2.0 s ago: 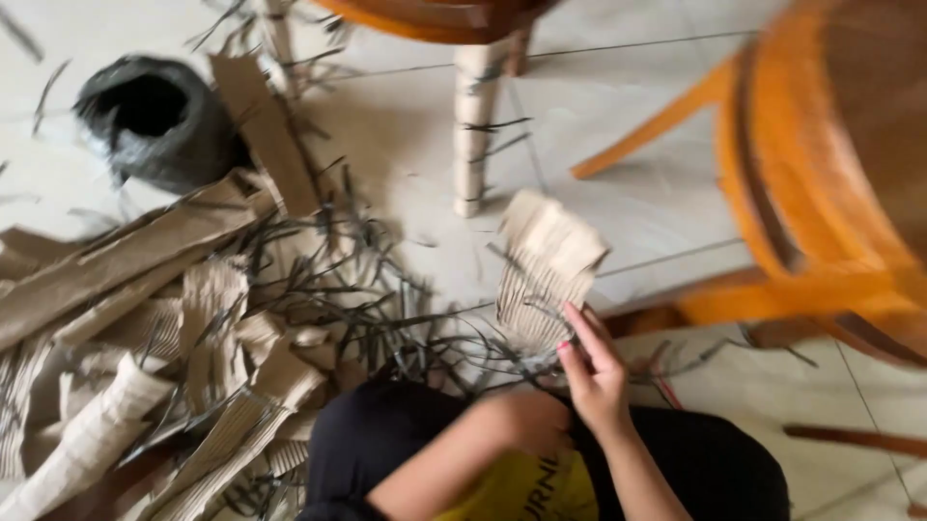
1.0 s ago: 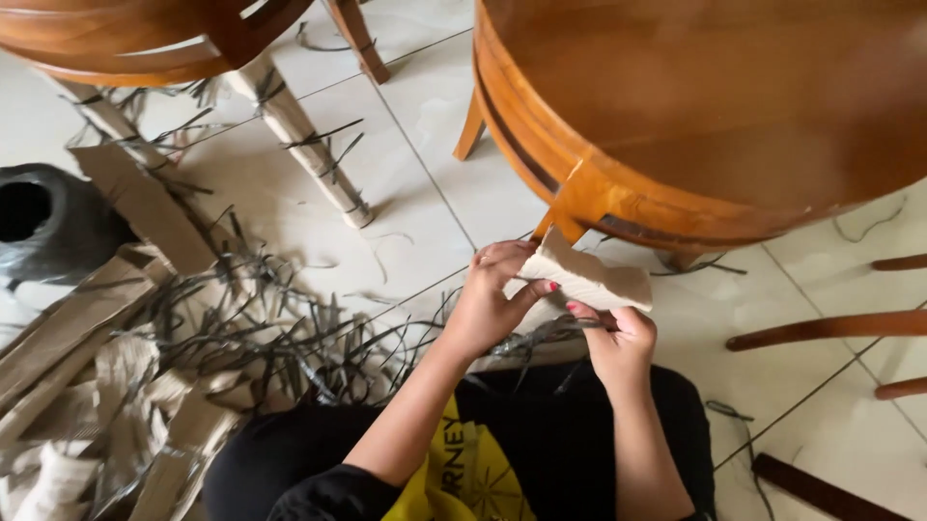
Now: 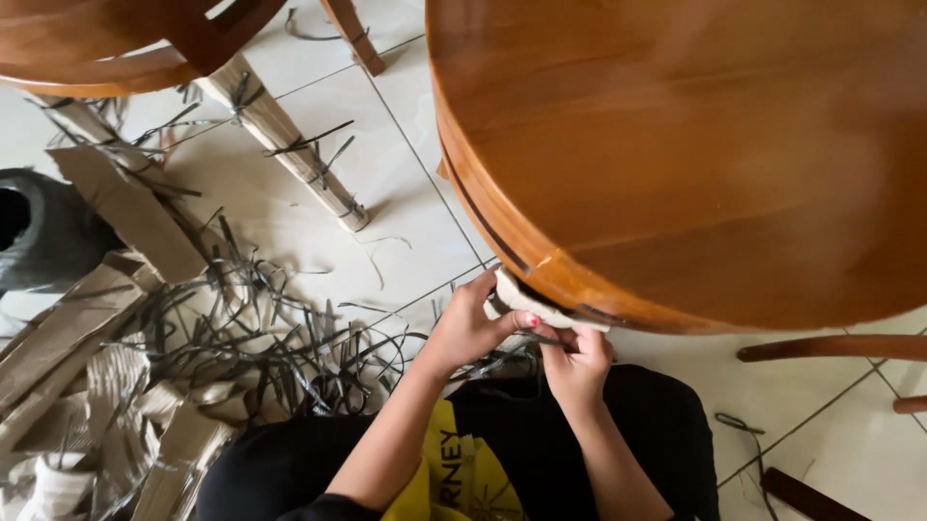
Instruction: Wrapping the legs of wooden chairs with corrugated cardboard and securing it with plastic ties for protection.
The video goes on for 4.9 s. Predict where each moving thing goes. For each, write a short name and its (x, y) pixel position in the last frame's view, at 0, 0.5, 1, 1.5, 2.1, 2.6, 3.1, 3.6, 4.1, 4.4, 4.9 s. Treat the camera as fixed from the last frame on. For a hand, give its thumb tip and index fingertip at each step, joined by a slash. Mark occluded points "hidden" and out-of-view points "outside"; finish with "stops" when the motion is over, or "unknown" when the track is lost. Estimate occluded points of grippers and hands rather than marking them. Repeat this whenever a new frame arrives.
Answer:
small corrugated cardboard sheet: (543, 307) (535, 317) (515, 323) (511, 314) (522, 317) (521, 313) (509, 320) (503, 321) (497, 312) stops
dark plastic raffia tie: (539, 337) (525, 345) (539, 346) (559, 363) (564, 344) (556, 334) (534, 330) (510, 325) (484, 320) (483, 326) (483, 356)
left hand: (540, 323)/(518, 272) (508, 310)/(474, 254) (507, 317)/(487, 297) (495, 309)/(487, 313) (503, 311)/(503, 311) (513, 318)/(482, 301) (481, 289)/(490, 270) (486, 296)/(494, 276) (462, 323)/(451, 327) (459, 347)/(464, 345) (486, 360)/(489, 357)
right hand: (535, 317)/(559, 314) (517, 329)/(547, 328) (558, 325)/(587, 323) (554, 389)/(547, 350) (577, 360)/(576, 355) (582, 336)/(587, 330) (554, 314)/(554, 302) (536, 317)/(518, 325) (510, 341)/(505, 326) (509, 344)/(498, 335) (514, 350)/(511, 340)

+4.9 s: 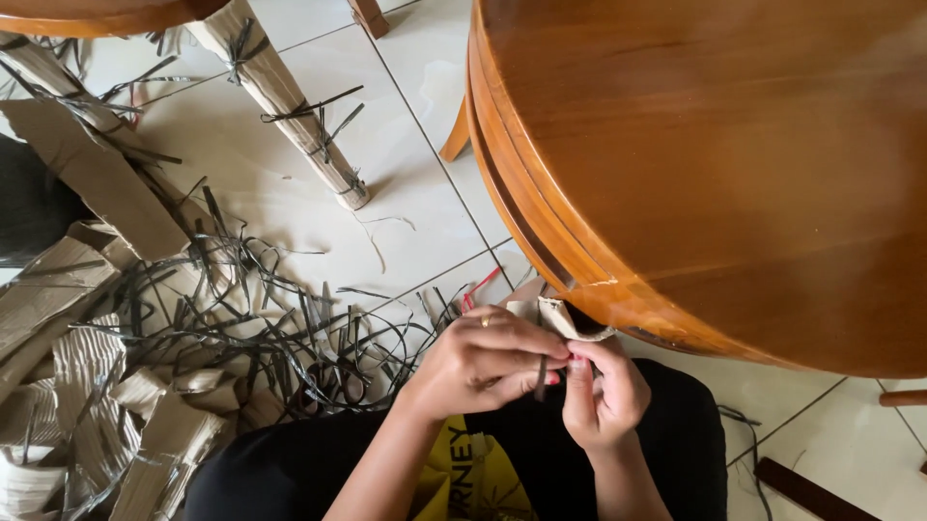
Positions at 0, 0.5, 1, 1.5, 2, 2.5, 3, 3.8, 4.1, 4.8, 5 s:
dark plastic raffia tie: (543, 362) (571, 349) (555, 354) (540, 359) (522, 337) (528, 315) (557, 349) (557, 345) (560, 350) (567, 341) (574, 341)
left hand: (551, 368)/(555, 365) (573, 345)/(579, 349) (567, 352)/(582, 350) (552, 341)/(565, 343) (545, 326)/(550, 319) (532, 316)/(530, 309) (548, 345)/(555, 343) (555, 352)/(557, 349) (560, 353)/(563, 358) (556, 346)/(556, 341) (558, 343)/(559, 338)
right hand: (574, 354)/(572, 344) (551, 372)/(538, 362) (558, 370)/(584, 350) (579, 346)/(585, 347) (562, 339)/(563, 339) (554, 345)/(554, 350) (587, 365)/(597, 369) (569, 321)/(581, 323) (586, 317)/(573, 320) (582, 358)/(583, 347) (598, 354)/(602, 354)

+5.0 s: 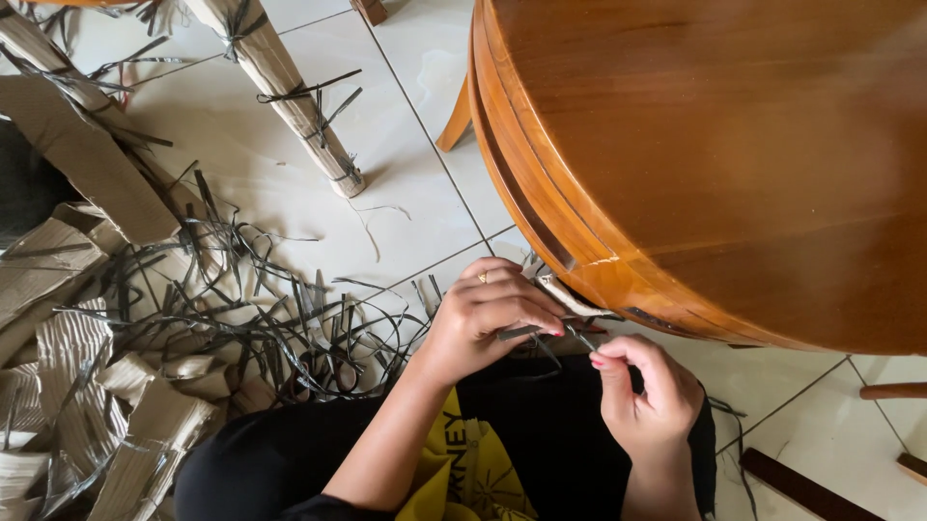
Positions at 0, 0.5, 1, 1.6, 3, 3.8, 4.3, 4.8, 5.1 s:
dark plastic raffia tie: (572, 333) (541, 317) (538, 292) (549, 307) (572, 317) (578, 319) (600, 326) (578, 335) (575, 323)
left hand: (556, 334)/(557, 329) (555, 310)/(550, 309) (551, 298)/(539, 292) (533, 286)/(526, 286) (569, 336)/(573, 337) (563, 323)/(574, 327) (581, 331)/(575, 327) (578, 331)/(571, 325) (567, 325)/(566, 321)
right hand: (594, 346)/(599, 346) (595, 321)/(590, 315) (608, 319)/(611, 301) (574, 363)/(577, 368) (587, 312)/(589, 315) (592, 312)/(591, 316) (597, 335)/(593, 348) (581, 338)/(588, 346) (586, 328)/(580, 331)

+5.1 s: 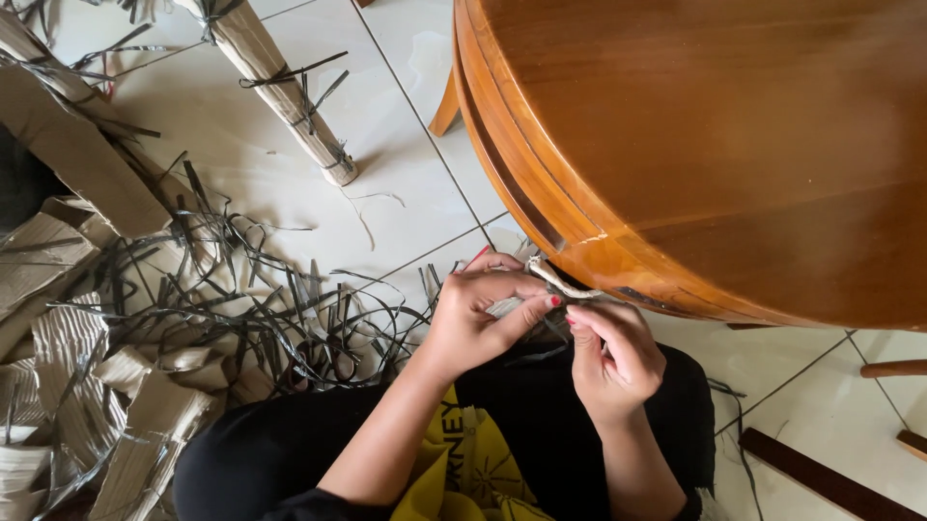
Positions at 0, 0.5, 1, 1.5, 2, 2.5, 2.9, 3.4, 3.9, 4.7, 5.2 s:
dark plastic raffia tie: hidden hidden hidden hidden hidden hidden hidden (400, 326) (406, 320) (551, 334) (552, 330)
left hand: (555, 305)/(553, 301) (530, 336)/(541, 298) (533, 329)/(520, 292) (552, 305)/(518, 291) (536, 293)/(497, 298) (486, 344)/(482, 340) (549, 502)/(545, 504) (556, 520)/outside (537, 489)/(534, 489) (466, 377)/(469, 383) (492, 268)/(505, 239)
right hand: (574, 308)/(568, 311) (564, 324)/(564, 307) (570, 306)/(562, 313) (567, 315)/(576, 300) (586, 302)/(595, 301) (548, 356)/(562, 346) (483, 362)/(474, 351) (412, 352)/(398, 335) (412, 332)/(402, 303) (598, 345)/(584, 328) (568, 317)/(574, 340)

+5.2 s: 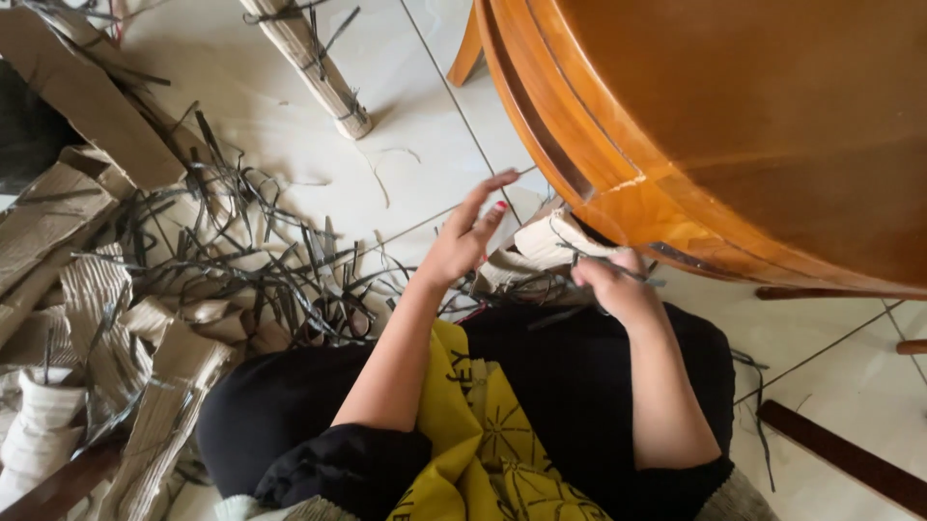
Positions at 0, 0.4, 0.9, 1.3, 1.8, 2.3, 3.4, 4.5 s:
small corrugated cardboard sheet: (559, 242) (559, 242) (559, 242) (544, 221) (549, 223) stops
dark plastic raffia tie: (558, 275) (521, 222) (487, 225) (482, 227) (493, 244) (503, 249) (522, 268) (518, 278)
left hand: (499, 208)/(512, 178) (511, 219)/(519, 211) (451, 249)/(450, 247) (441, 250)/(442, 248) (480, 281)/(483, 290) (504, 295)/(503, 291) (522, 280)/(531, 283) (520, 293)/(526, 289)
right hand: (575, 261)/(579, 284) (570, 260)/(568, 276) (545, 259)/(557, 264) (488, 230)/(530, 275) (490, 224)/(529, 254) (494, 231)/(536, 269) (521, 307)/(525, 288) (529, 289)/(524, 289)

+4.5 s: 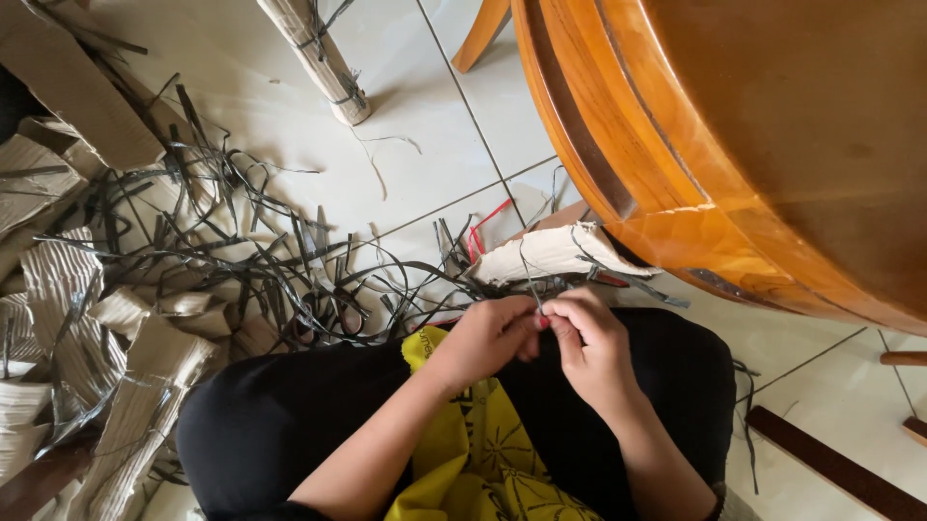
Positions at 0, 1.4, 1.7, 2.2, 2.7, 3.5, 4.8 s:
dark plastic raffia tie: (535, 297) (560, 271) (571, 287) (560, 302) (560, 287) stops
left hand: (537, 316)/(542, 309) (537, 266)/(548, 277) (557, 279)/(554, 280) (564, 283)/(558, 275) (560, 286)/(556, 280) (546, 290)/(545, 286) (539, 285)/(536, 280)
right hand: (547, 311)/(541, 310) (598, 267)/(600, 261) (593, 290)/(592, 286) (564, 310)/(562, 311) (557, 293)/(560, 291) (557, 287)/(560, 277) (578, 285)/(590, 284)

